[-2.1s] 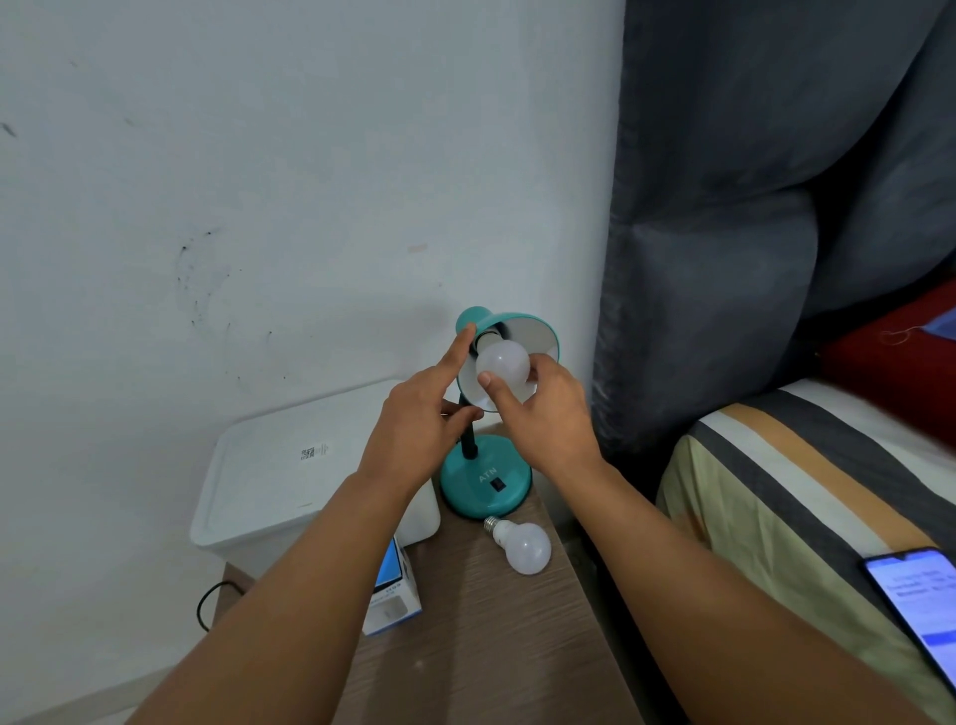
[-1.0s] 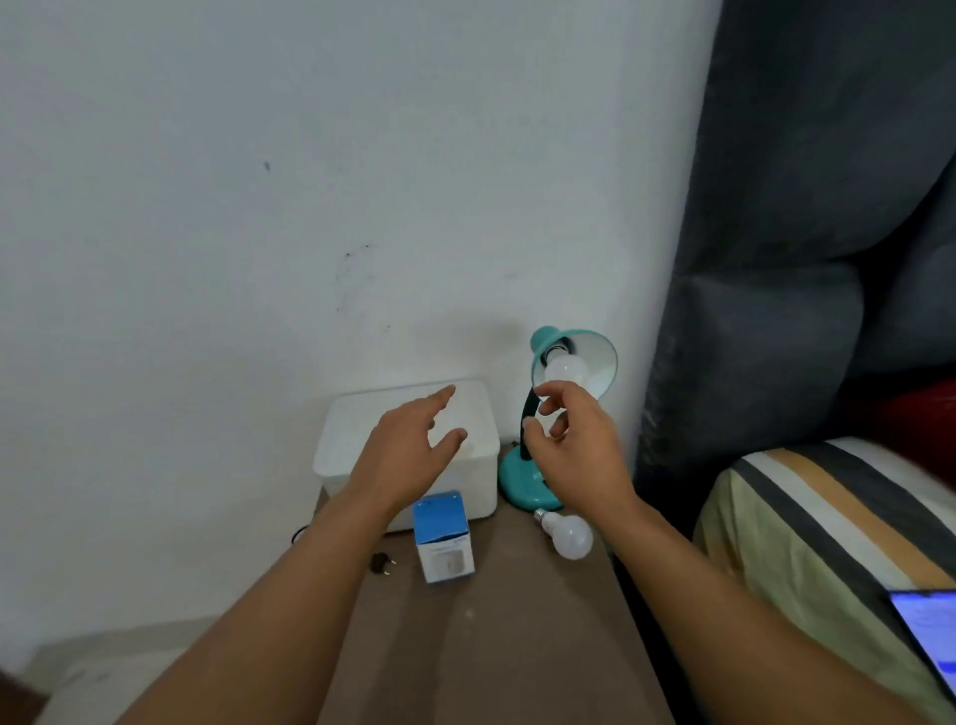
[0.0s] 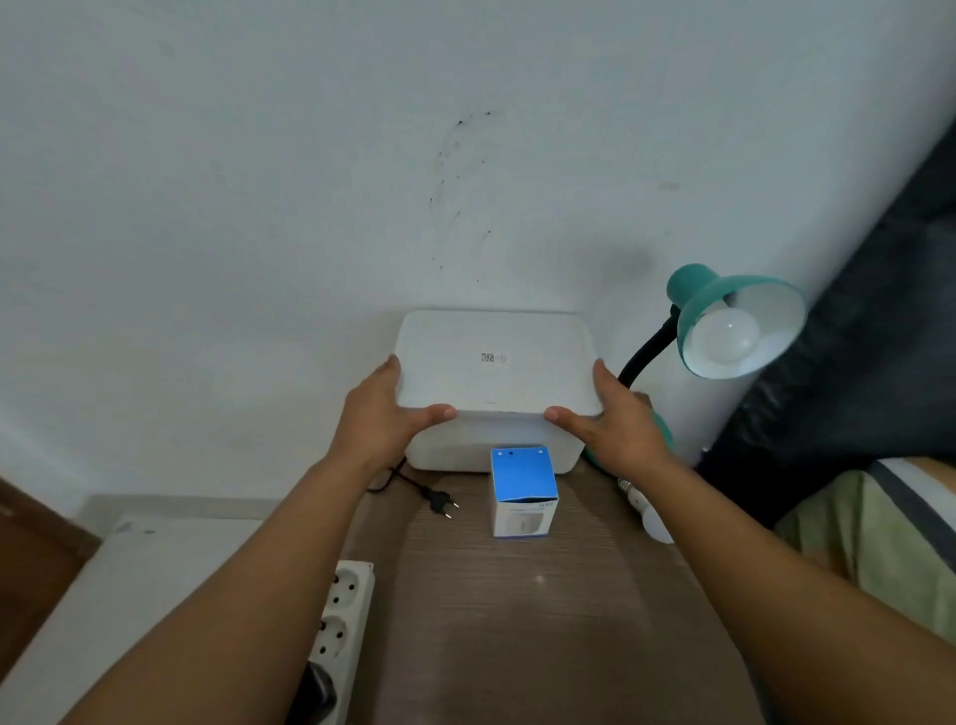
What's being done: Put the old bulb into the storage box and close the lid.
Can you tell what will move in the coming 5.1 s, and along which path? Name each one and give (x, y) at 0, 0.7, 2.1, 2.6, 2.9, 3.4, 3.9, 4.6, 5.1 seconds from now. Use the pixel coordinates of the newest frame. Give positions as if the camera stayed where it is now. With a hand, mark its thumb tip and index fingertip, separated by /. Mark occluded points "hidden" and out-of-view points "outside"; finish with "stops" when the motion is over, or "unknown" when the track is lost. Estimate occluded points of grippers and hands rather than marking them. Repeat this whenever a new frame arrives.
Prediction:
white plastic box lid: (494, 360) (525, 433) (542, 678) stops
white light bulb: (651, 516) (651, 516) (651, 516) (651, 516) (651, 516) (656, 510) (658, 424) (555, 376) (559, 377)
left hand: (453, 408)/(403, 366) (471, 526)/(393, 426) outside/(418, 707) (489, 684)/(423, 596) (463, 483)/(417, 437) (448, 410)/(416, 407) (442, 407)/(397, 372) stops
right hand: (551, 409)/(588, 363) (608, 543)/(658, 447) outside/(677, 703) (663, 657)/(690, 593) (658, 555)/(676, 505) (643, 533)/(659, 488) (652, 457)/(671, 401) (548, 386)/(561, 353) (558, 379)/(569, 340)

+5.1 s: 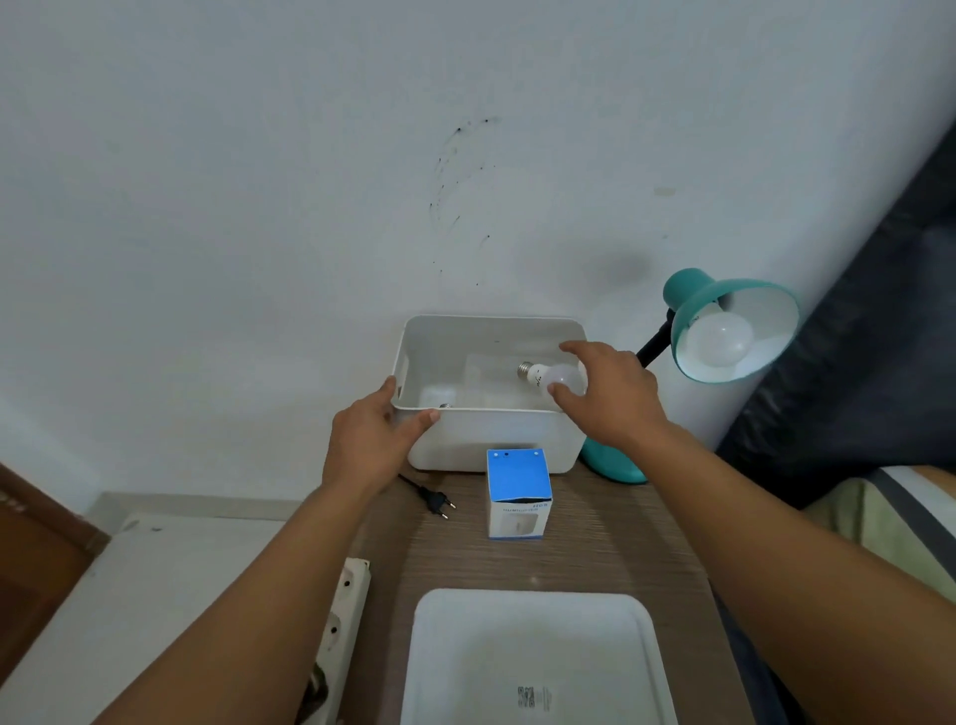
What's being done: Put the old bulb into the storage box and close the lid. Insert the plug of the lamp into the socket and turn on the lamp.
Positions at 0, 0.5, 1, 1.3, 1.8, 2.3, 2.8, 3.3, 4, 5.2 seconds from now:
white plastic box lid: (535, 680) (535, 680) (535, 680) (532, 683) (532, 694) (540, 565) (505, 390) (499, 362) (497, 357) (491, 359)
left hand: (435, 408)/(393, 375) (443, 514)/(410, 447) outside/(414, 640) outside/(408, 654) outside/(414, 674) (488, 715)/(411, 550) (455, 460)/(405, 368) (453, 416)/(410, 344) (449, 410)/(409, 338) (412, 456)/(373, 388)
right hand: (553, 381)/(565, 342) (621, 507)/(633, 455) (620, 723)/(642, 617) outside/(629, 658) outside/(631, 666) outside/(653, 546) (556, 467)/(590, 368) (542, 421)/(577, 344) (541, 414)/(575, 341) (518, 414)/(529, 361)

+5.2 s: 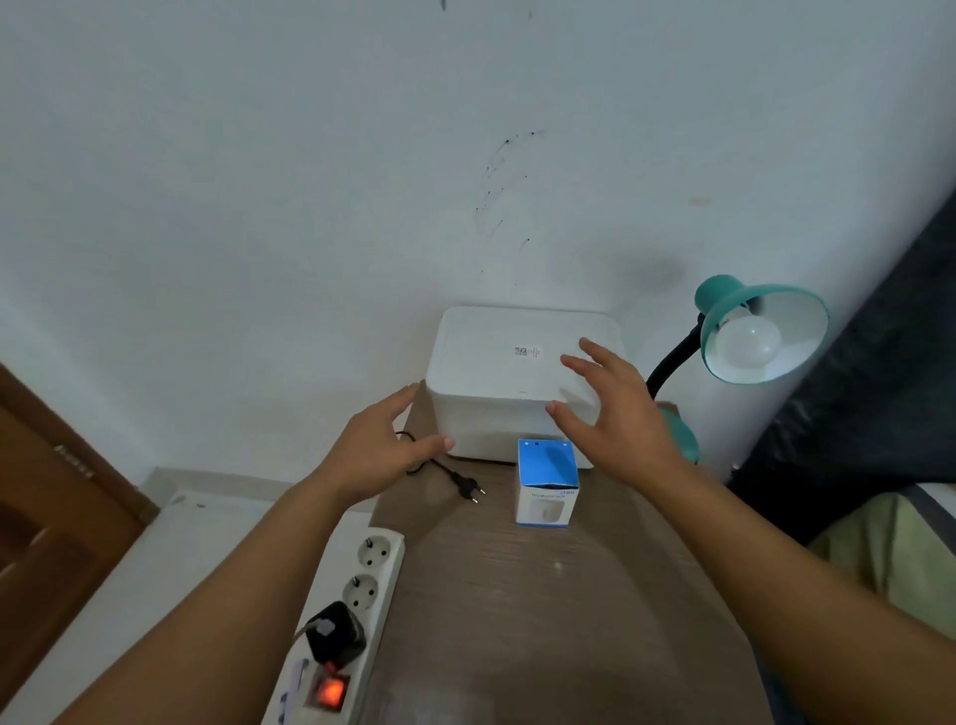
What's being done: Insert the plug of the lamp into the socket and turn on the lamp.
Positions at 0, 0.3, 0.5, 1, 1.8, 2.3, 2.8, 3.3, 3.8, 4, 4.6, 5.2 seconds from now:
black lamp plug with cord: (468, 487) (468, 487) (458, 478) (470, 484) (438, 504) (379, 533) (376, 552) stops
left hand: (452, 435)/(418, 373) (398, 519)/(372, 460) (380, 546)/(359, 497) (373, 574)/(369, 517) (377, 576)/(367, 526) (378, 575)/(370, 522) (377, 574)/(370, 519) (375, 578)/(369, 522) (375, 577)/(369, 522) (375, 577)/(372, 522) (375, 580)/(369, 524) (342, 515)/(338, 486)
right hand: (551, 403)/(564, 355) (473, 457)/(469, 420) (444, 489)/(437, 462) (453, 497)/(455, 475) (423, 516)/(427, 493) (375, 534)/(356, 532) (369, 547)/(358, 552) (374, 538)/(361, 543) (373, 539)/(362, 541) (371, 538)/(362, 543) (371, 544)/(364, 544) (479, 545)/(464, 513)

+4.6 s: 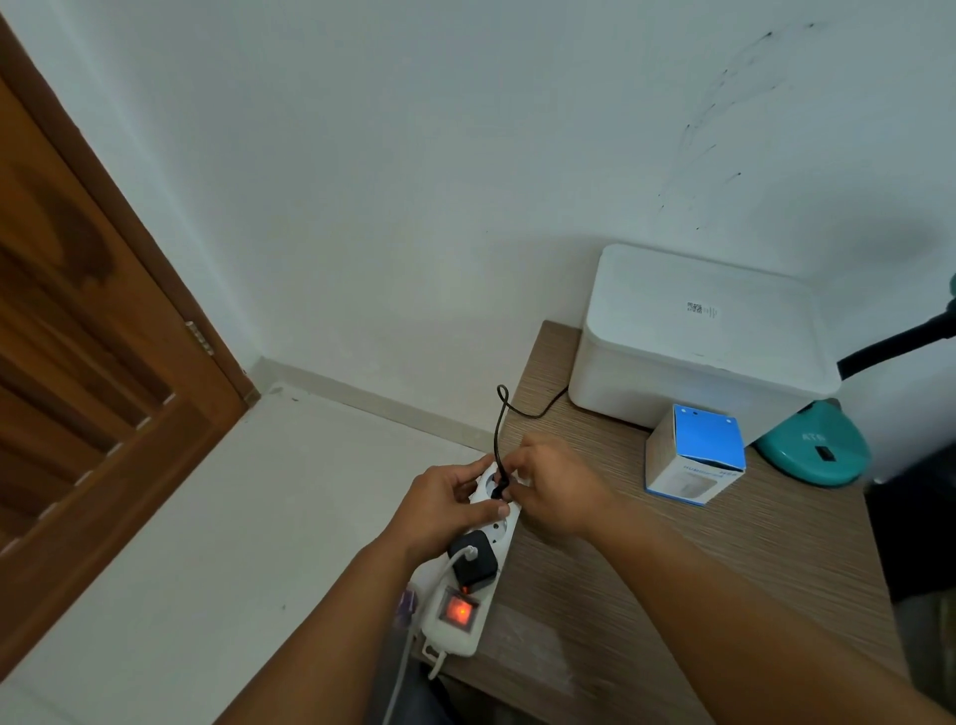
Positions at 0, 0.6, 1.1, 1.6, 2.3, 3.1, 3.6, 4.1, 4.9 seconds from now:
left hand: (501, 516)/(495, 460) (502, 451)/(492, 418) (825, 551)/(807, 510) (822, 526)/(811, 460) (846, 540)/(806, 445) (853, 535)/(809, 444) (853, 532)/(814, 441) stops
right hand: (501, 481)/(493, 479) (638, 512)/(624, 475) (849, 573)/(844, 536) (840, 509)/(857, 475) (814, 491)/(834, 448) (817, 496)/(831, 448) (821, 496)/(838, 446) (817, 495)/(833, 449) (834, 490)/(830, 448)

